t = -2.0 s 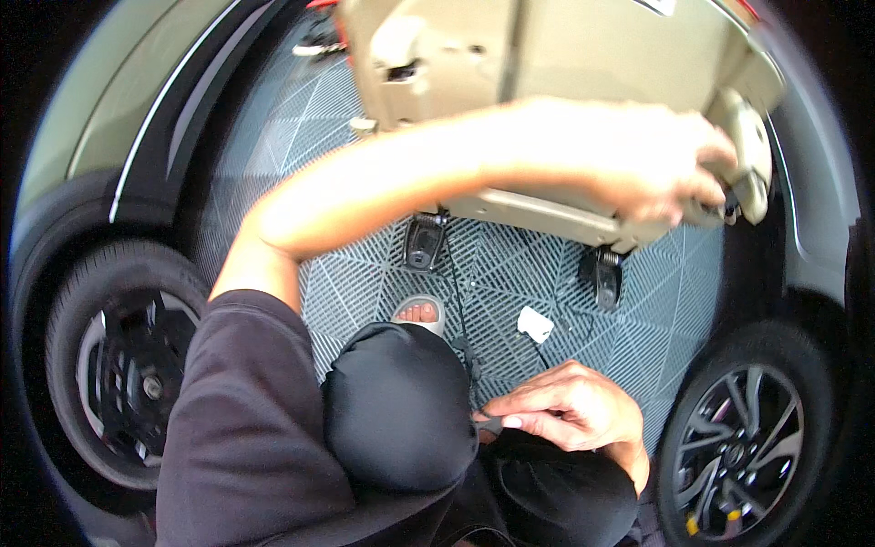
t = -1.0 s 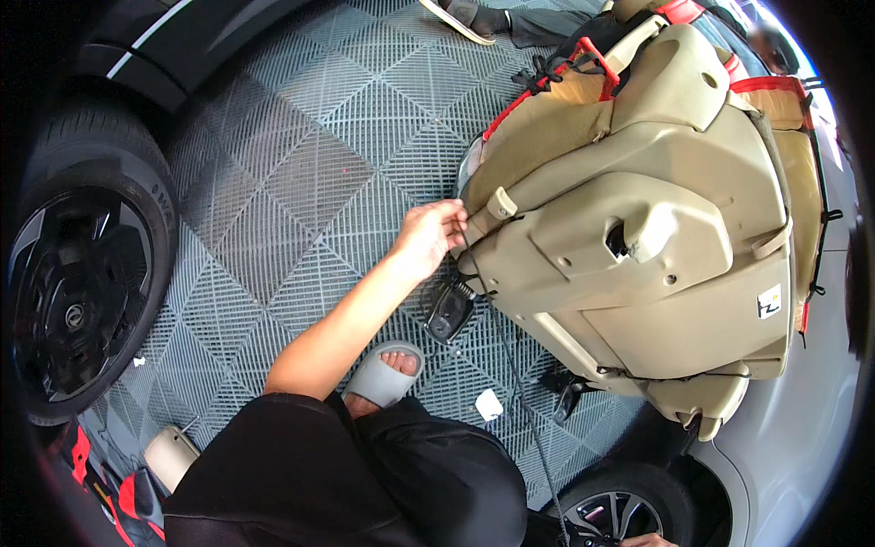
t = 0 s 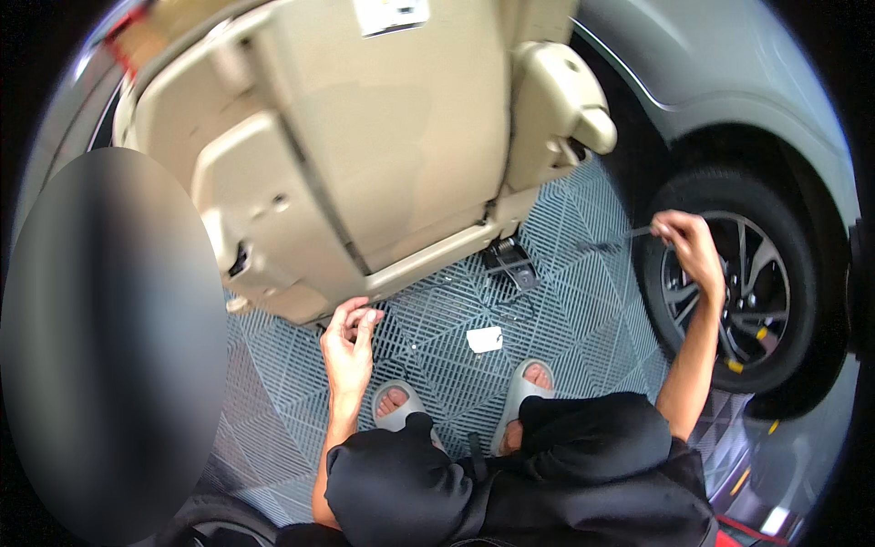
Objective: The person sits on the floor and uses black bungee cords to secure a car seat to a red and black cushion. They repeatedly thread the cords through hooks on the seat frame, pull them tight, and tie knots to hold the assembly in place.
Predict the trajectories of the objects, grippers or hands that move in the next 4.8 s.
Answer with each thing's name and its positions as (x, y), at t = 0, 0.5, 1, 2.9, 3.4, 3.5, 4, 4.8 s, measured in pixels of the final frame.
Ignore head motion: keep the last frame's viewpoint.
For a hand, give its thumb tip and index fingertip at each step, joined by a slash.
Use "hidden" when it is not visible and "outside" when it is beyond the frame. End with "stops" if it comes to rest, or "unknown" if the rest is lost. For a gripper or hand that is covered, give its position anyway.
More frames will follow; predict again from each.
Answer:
black bungee cord with bundled knot: (591, 248) (545, 211) (530, 209) (513, 244) (543, 263) (548, 257) (557, 254) (534, 237)
red and black seat cushion cover: (150, 27) (150, 27) (150, 27) (434, 145) (440, 138) (450, 125) outside outside
left hand: (369, 311)/(366, 301) (400, 281)/(391, 278) (437, 259)/(426, 256) (506, 252)/(510, 245) (513, 254)/(517, 245) (517, 252)/(520, 244) (522, 255)/(522, 246) (501, 235)/(503, 223)
right hand: (659, 225)/(656, 226) (610, 182)/(607, 175) (598, 177)/(595, 171) (518, 189)/(508, 183) (512, 167)/(514, 168) (525, 158)/(526, 161) (543, 126)/(539, 127) (546, 126)/(543, 125)

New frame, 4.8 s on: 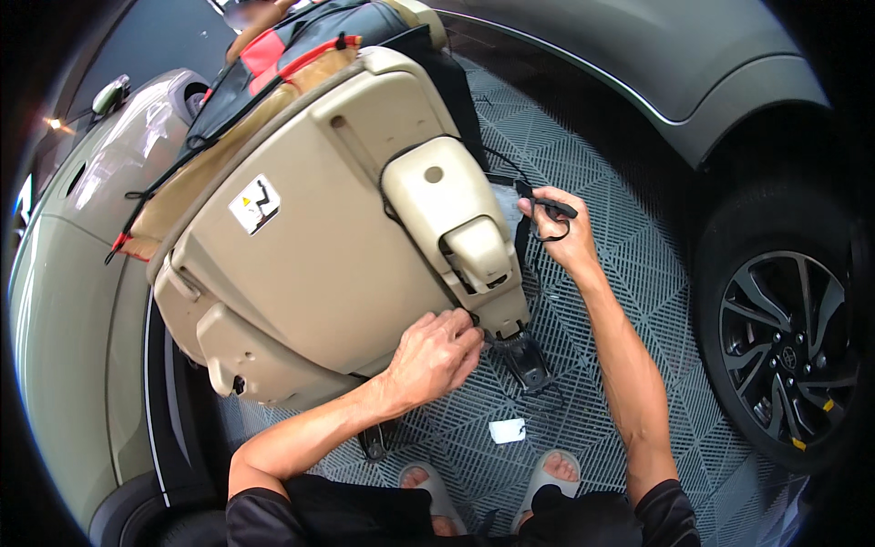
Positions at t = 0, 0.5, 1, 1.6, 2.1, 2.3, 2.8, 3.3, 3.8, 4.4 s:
black bungee cord with bundled knot: (517, 342) (468, 246) (423, 167) (458, 346) (479, 320) (475, 381) (537, 387) (539, 343) (514, 358) (490, 368)
plain black bungee cord: (387, 205) (420, 175) (414, 58) (346, 75) (392, 92) (304, 114) (278, 192) (276, 224) (453, 308) (453, 308)
red and black seat cushion cover: (273, 62) (261, 69) (257, 70) (272, 79) (193, 142) stops
left hand: (473, 346)/(473, 335) (399, 214)/(386, 201) (284, 10)/(273, 32) (94, 76)/(106, 70) (135, 151)/(138, 141) (144, 212)/(143, 196) (164, 322)/(165, 312) (164, 347)/(168, 341) (210, 404)/(208, 393) (188, 345)/(178, 333)
right hand: (527, 203)/(526, 201) (525, 205)/(535, 195) (529, 209)/(531, 199) (525, 218)/(523, 197) (616, 240)/(629, 234) (691, 331)/(709, 310) (750, 435)/(759, 406) (686, 291)/(697, 296) (689, 300)/(703, 306) (757, 283)/(762, 284)

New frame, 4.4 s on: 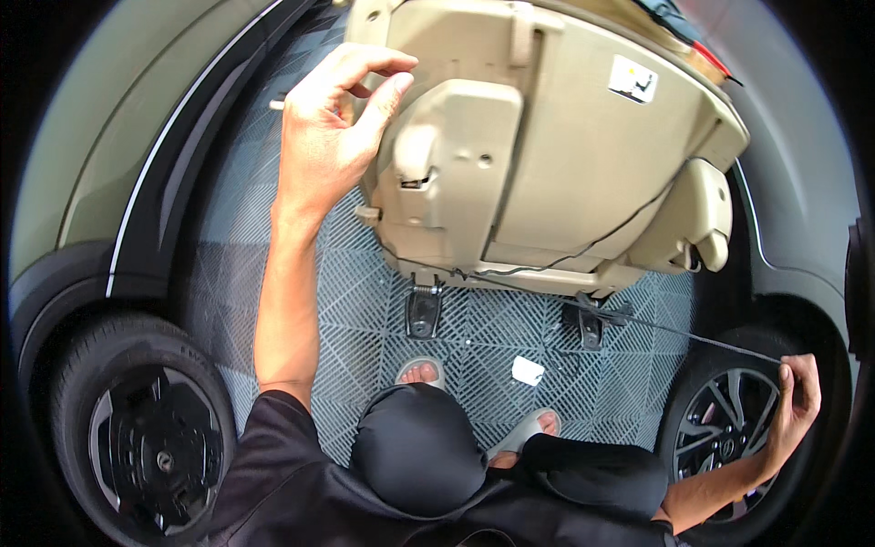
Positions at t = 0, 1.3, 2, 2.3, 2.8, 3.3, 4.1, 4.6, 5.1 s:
black bungee cord with bundled knot: (602, 313) (625, 214) (685, 215) (666, 220) (644, 217) (657, 219) (613, 217) (600, 218) (596, 209)
looped black bungee cord: (317, 122) (317, 122) (317, 122) (317, 122) (372, 153) (329, 115) (222, 186) (482, 121) (413, 64)
left hand: (406, 87)/(410, 64) (438, 273)/(414, 254) (372, 231)/(367, 223) (330, 124)/(311, 112) (389, 161)/(398, 162) (351, 138)/(364, 127) (192, 209)/(218, 200) (482, 168)/(512, 123) (422, 97)/(472, 55)
right hand: (784, 363)/(784, 365) (768, 174)/(769, 185) (766, 178)/(770, 192) (761, 178)/(764, 191) (752, 172)/(754, 186) (756, 179)/(758, 193) (741, 169)/(742, 181) stops

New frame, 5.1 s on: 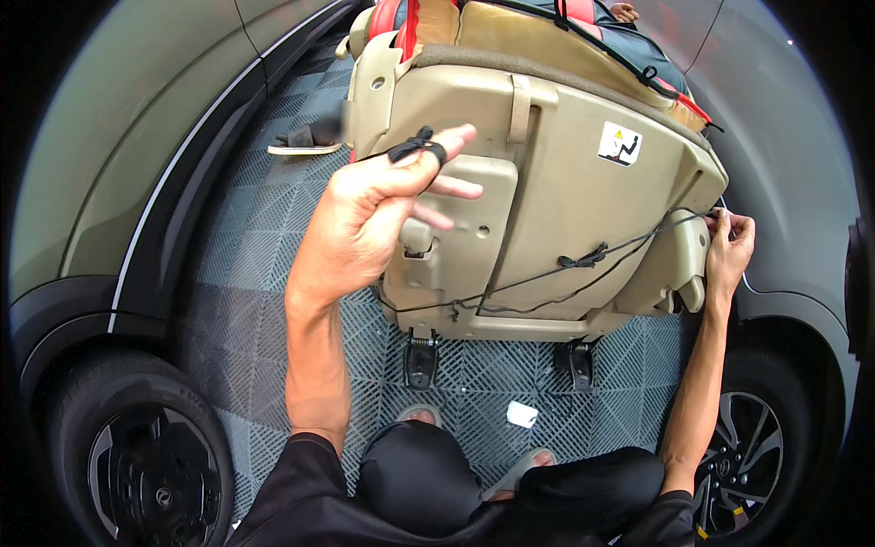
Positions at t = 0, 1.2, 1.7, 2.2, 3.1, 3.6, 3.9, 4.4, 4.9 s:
black bungee cord with bundled knot: (584, 258) (581, 255) (573, 250) (577, 216) (574, 231) (571, 225) (566, 227) (567, 239) (559, 234)
looped black bungee cord: (421, 144) (466, 124) (461, 124) (463, 123) (447, 130) (447, 133) (446, 133) (416, 128) (341, 191)
left hand: (430, 177)/(476, 137) (487, 145)/(502, 139) (477, 148)/(493, 138) (476, 149)/(487, 156) (469, 154)/(479, 131) (471, 156)/(479, 135) (469, 154)/(477, 133) (430, 140)/(436, 124) (308, 188)/(307, 166)
right hand: (725, 206)/(724, 215) (729, 205)/(727, 212) (639, 87)/(636, 96) (750, 68)/(746, 57) (753, 125)/(743, 137) (739, 127)/(734, 118) (715, 126)/(718, 117) (707, 117)/(711, 116) (710, 129)/(709, 121)

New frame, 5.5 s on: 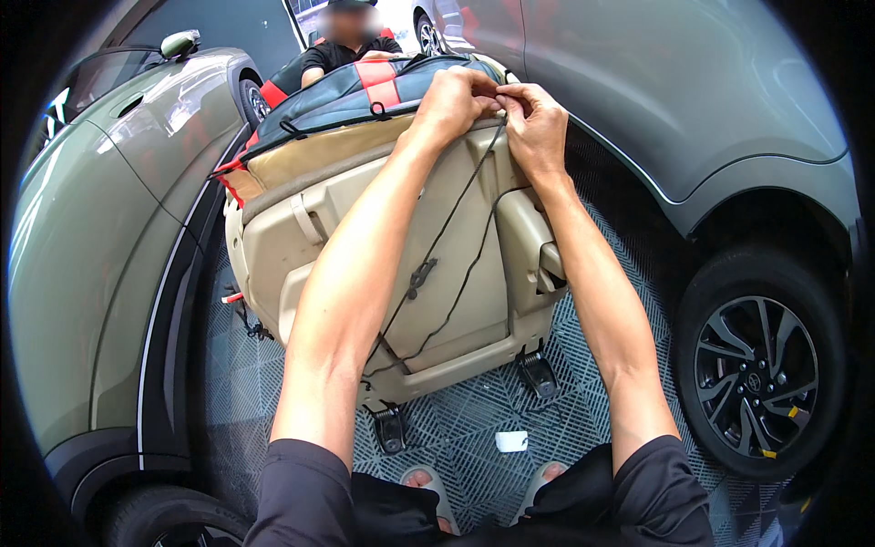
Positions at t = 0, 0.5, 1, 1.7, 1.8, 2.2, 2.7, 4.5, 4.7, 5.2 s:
black bungee cord with bundled knot: (421, 276) (421, 282) (439, 298) (425, 286) (410, 266) (425, 231) (432, 207) stops
plain black bungee cord: (462, 284) (462, 284) (462, 284) (462, 284) (462, 284) (462, 284) (462, 284) (398, 375) (576, 416) (508, 319)
red and black seat cushion cover: (379, 90) (378, 89) (368, 92) (374, 92) (376, 93) (376, 93) (438, 80) (377, 84) stops
left hand: (497, 105)/(500, 94) (491, 101)/(491, 91) (483, 89)/(485, 86) (493, 86)/(493, 78) (472, 80)/(476, 78) (461, 274)/(476, 264) (494, 321)/(495, 315) (465, 401)/(462, 395) (551, 479)/(546, 465) (411, 338)/(394, 312)
right hand: (504, 96)/(499, 88) (500, 95)/(499, 87) (493, 96)/(481, 103) (498, 91)/(490, 92) (494, 93)/(493, 86) (498, 98)/(496, 96) (501, 100)/(507, 97) (469, 191)/(459, 212) (462, 190)/(452, 211) (491, 185)/(490, 202)

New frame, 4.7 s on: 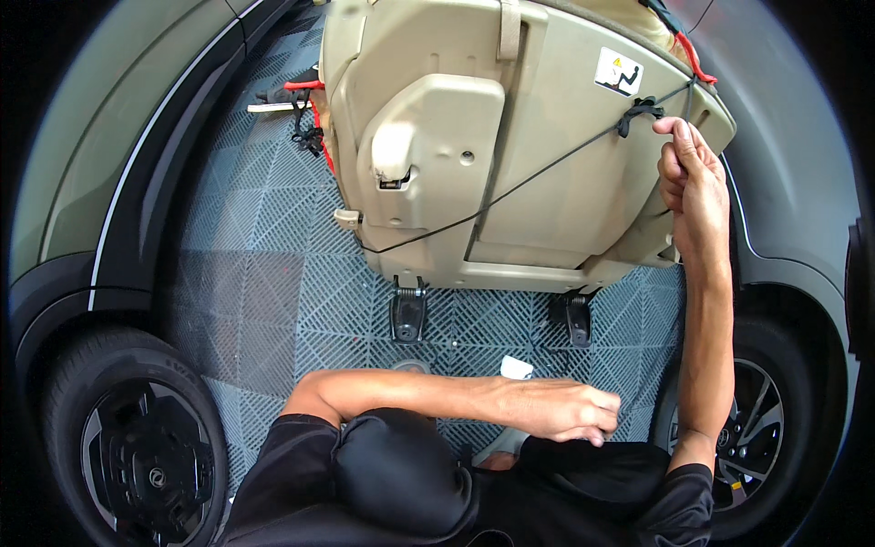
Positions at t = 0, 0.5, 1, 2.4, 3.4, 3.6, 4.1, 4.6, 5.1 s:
black bungee cord with bundled knot: (638, 114) (643, 117) (673, 89) (641, 61) (593, 20) (612, 35) (654, 79) (656, 81) (600, 51)
plain black bungee cord: (643, 390) (665, 271) (665, 271) (665, 271) (672, 204) (709, 252) (769, 324) (697, 256) (673, 92)
left hand: (593, 442)/(592, 425) (517, 227)/(515, 189) (570, 177)/(571, 171) (550, 202)/(497, 180) (511, 167)/(477, 166) (525, 175)/(486, 175) (541, 185)/(516, 194) (524, 171)/(503, 184) (494, 166)/(468, 188)
right hand: (673, 123)/(647, 131) (720, 148)/(699, 156) (652, 170)/(626, 179) (567, 326)/(572, 315) (668, 215)/(671, 210) (702, 258)/(689, 256) (800, 422)/(787, 405) unknown

